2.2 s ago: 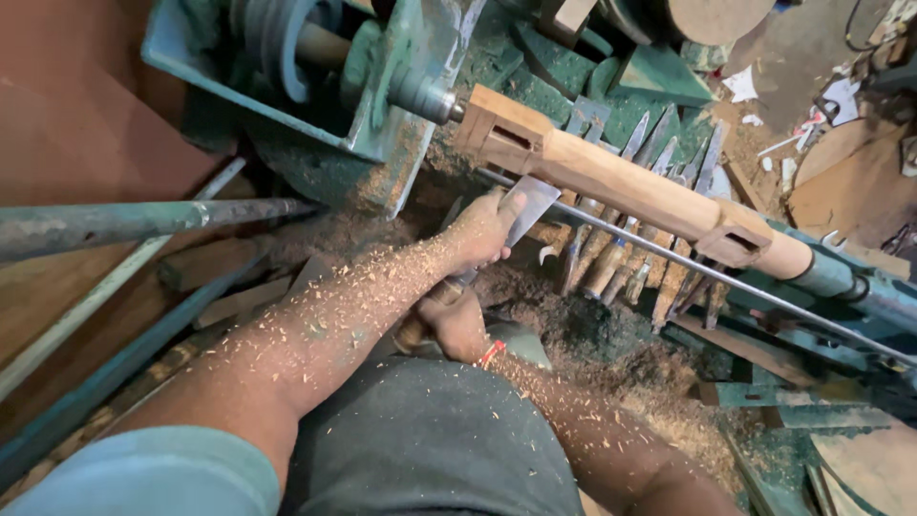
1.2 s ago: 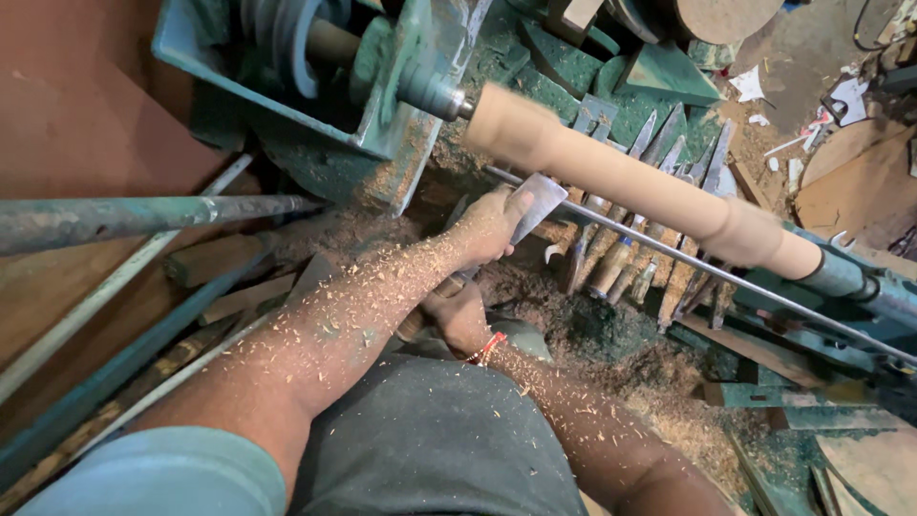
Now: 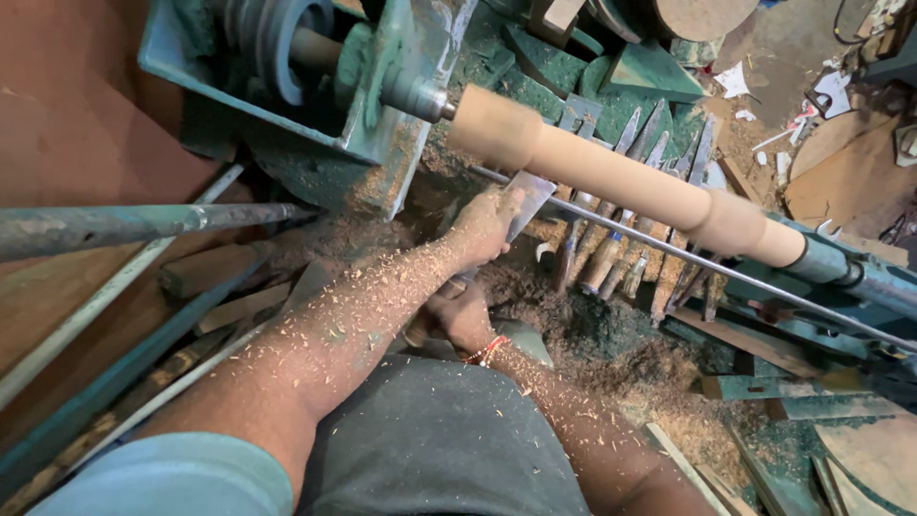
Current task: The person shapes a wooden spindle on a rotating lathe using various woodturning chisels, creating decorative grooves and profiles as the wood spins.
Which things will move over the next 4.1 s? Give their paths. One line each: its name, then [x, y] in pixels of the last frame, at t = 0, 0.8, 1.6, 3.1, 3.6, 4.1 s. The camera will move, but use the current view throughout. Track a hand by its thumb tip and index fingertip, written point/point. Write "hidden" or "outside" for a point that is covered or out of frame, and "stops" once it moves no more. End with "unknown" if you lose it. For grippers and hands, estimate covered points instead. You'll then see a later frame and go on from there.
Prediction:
wide flat chisel with wooden handle: [516, 221] [517, 224] [519, 225] [531, 229] stops
left hand: [519, 191]/[515, 210] [516, 196]/[521, 216] [506, 200]/[517, 211] [526, 199]/[524, 211] [533, 202]/[530, 215] [537, 206]/[535, 221]
right hand: [425, 296]/[431, 289] [441, 305]/[448, 285] [464, 318]/[485, 291] [508, 325]/[518, 298] [501, 326]/[515, 297] [481, 328]/[501, 305]

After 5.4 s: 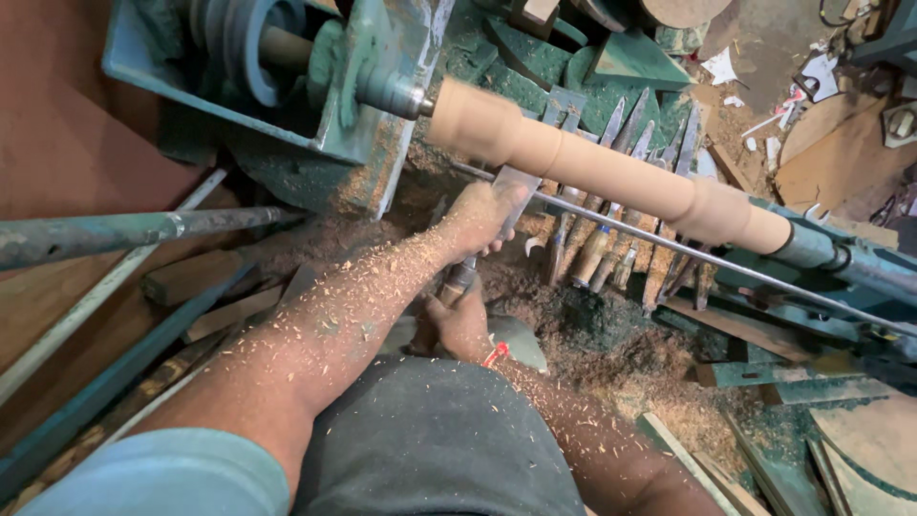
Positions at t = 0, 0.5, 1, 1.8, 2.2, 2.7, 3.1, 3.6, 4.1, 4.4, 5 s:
left hand: [522, 192]/[516, 215] [530, 191]/[525, 204] [540, 192]/[532, 215] [529, 193]/[525, 215] [533, 194]/[526, 217] [534, 196]/[531, 217] [531, 195]/[527, 221] [524, 201]/[520, 222] [531, 200]/[528, 213] [533, 201]/[525, 223] [533, 202]/[523, 232]
right hand: [429, 299]/[453, 271] [437, 300]/[457, 275] [446, 302]/[463, 275] [437, 298]/[458, 271] [441, 301]/[462, 275] [442, 306]/[463, 280] [439, 310]/[465, 283] stops

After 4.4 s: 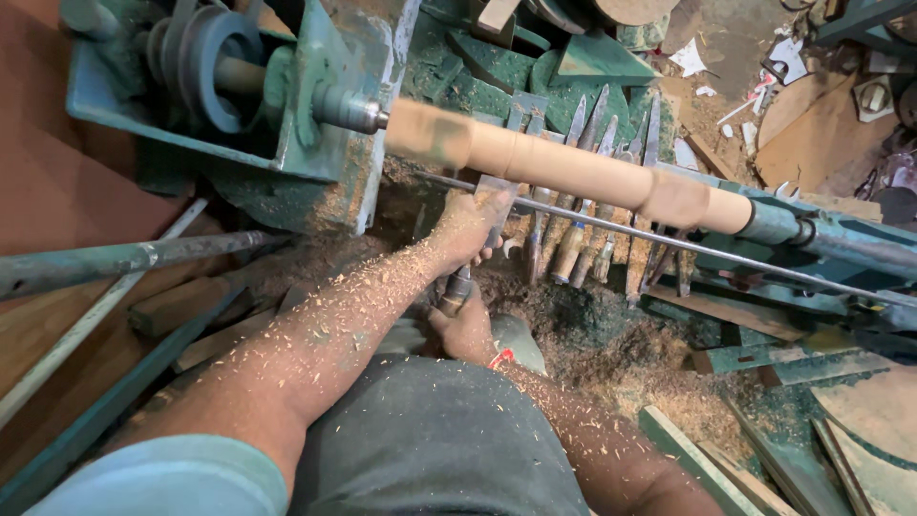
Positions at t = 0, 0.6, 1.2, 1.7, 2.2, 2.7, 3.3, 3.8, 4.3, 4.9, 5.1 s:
wide flat chisel with wooden handle: [499, 224] [497, 227] [492, 228] [495, 228] [506, 230] [509, 233] [514, 241] [529, 249] [535, 251] [546, 252] [548, 254]
left hand: [505, 196]/[501, 218] [505, 196]/[499, 227] [499, 201]/[493, 230] [502, 197]/[496, 225] [514, 201]/[507, 233] [518, 204]/[510, 236] [526, 212]/[517, 247] [544, 219]/[537, 249] [547, 223]/[539, 253] [561, 223]/[548, 259] [562, 224]/[551, 261]
right hand: [429, 310]/[450, 286] [429, 315]/[456, 287] [428, 318]/[455, 290] [431, 314]/[455, 288] [440, 317]/[462, 290] [442, 319]/[468, 293] [448, 326]/[476, 301] [462, 329]/[485, 306] [468, 338]/[490, 308] [477, 332]/[499, 308] [480, 333]/[501, 309]

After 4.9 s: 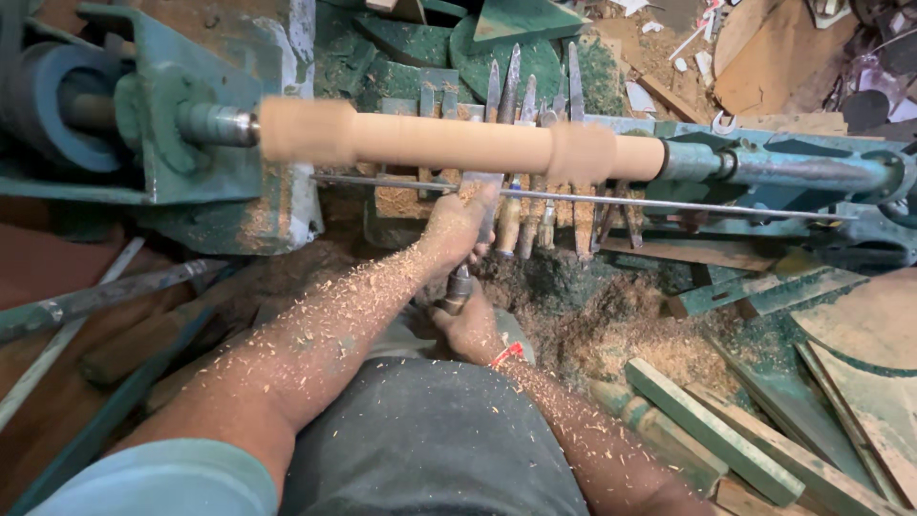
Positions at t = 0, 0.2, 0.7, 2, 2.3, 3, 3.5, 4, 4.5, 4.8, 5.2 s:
wide flat chisel with wooden handle: [487, 221] [489, 223] [504, 224] [518, 223] [520, 222] [520, 221] [515, 215] [503, 219] [497, 224] [510, 219] [506, 220]
left hand: [490, 189]/[486, 228] [492, 190]/[489, 230] [508, 192]/[507, 225] [521, 189]/[518, 233] [523, 189]/[522, 230] [525, 187]/[520, 227] [519, 184]/[516, 221] [508, 181]/[512, 204] [505, 189]/[504, 222] [515, 182]/[510, 223] [506, 178]/[516, 207]
right hand: [435, 313]/[455, 285] [438, 315]/[457, 287] [453, 317]/[467, 294] [470, 317]/[486, 286] [471, 316]/[487, 288] [480, 315]/[496, 285] [463, 306]/[474, 285] [439, 301]/[452, 283] [442, 308]/[455, 282] [446, 301]/[455, 278] [433, 295]/[442, 279]

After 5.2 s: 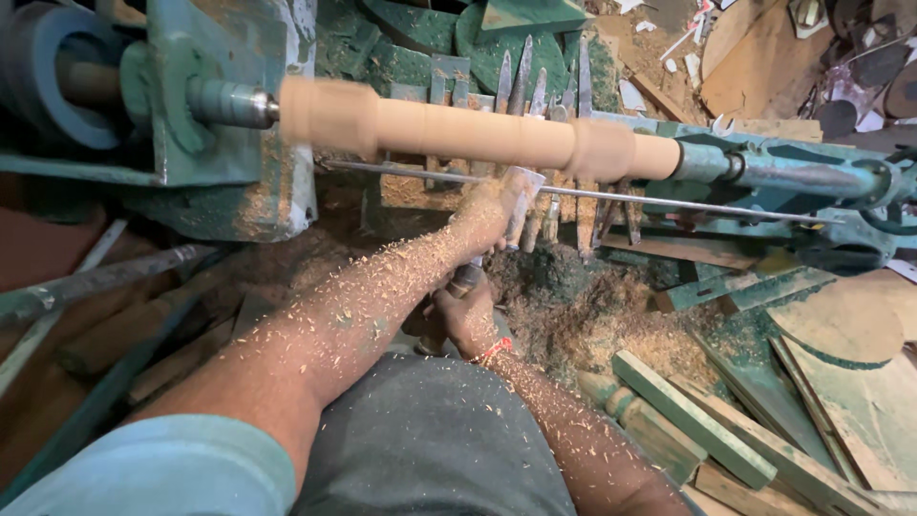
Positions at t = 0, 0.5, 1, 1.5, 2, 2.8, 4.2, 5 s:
wide flat chisel with wooden handle: [516, 218] [509, 217] [501, 216] [473, 216] [503, 213] [497, 216] [484, 210] [500, 207]
left hand: [520, 176]/[527, 206] [513, 178]/[510, 198] [503, 177]/[506, 204] [472, 177]/[478, 219] [506, 172]/[510, 208] [495, 178]/[495, 216] [476, 166]/[478, 214] [499, 165]/[500, 205]
right hand: [438, 291]/[448, 275] [437, 294]/[449, 277] [433, 293]/[444, 275] [418, 299]/[433, 275] [435, 290]/[445, 274] [426, 290]/[444, 272] [422, 290]/[440, 267] [429, 283]/[436, 269]

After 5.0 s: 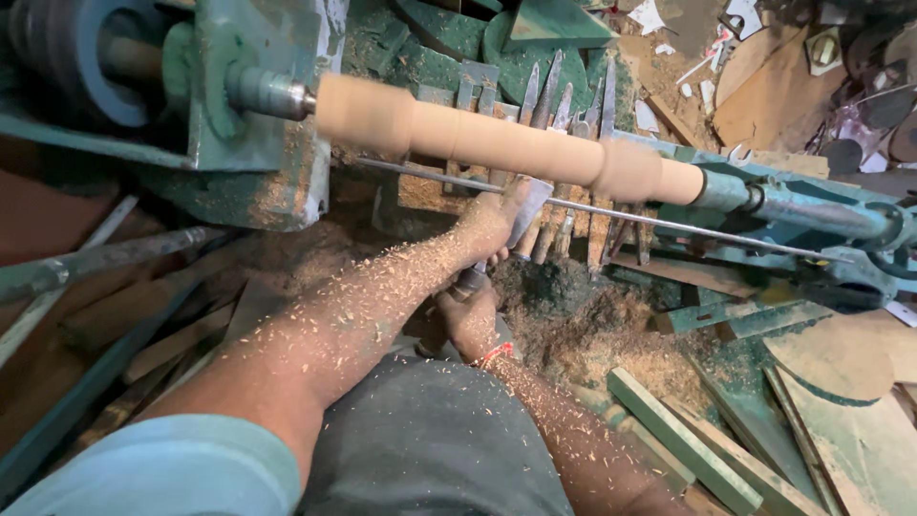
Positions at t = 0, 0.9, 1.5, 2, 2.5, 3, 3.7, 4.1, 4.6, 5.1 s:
wide flat chisel with wooden handle: [519, 224] [511, 224] [512, 236] [509, 223] [504, 221] [478, 214] [502, 214] [482, 212] [499, 216] [498, 214]
left hand: [525, 183]/[519, 222] [512, 185]/[505, 231] [510, 196]/[507, 239] [511, 182]/[505, 227] [505, 186]/[497, 228] [477, 173]/[475, 217] [508, 174]/[496, 218] [487, 171]/[479, 219] [500, 176]/[488, 225] [503, 176]/[495, 214]
right hand: [439, 292]/[447, 279] [430, 293]/[441, 278] [436, 308]/[454, 290] [430, 292]/[441, 276] [428, 291]/[443, 276] [408, 283]/[430, 263] [426, 286]/[444, 271] [412, 282]/[429, 261] [419, 285]/[430, 266] [416, 283]/[422, 272]

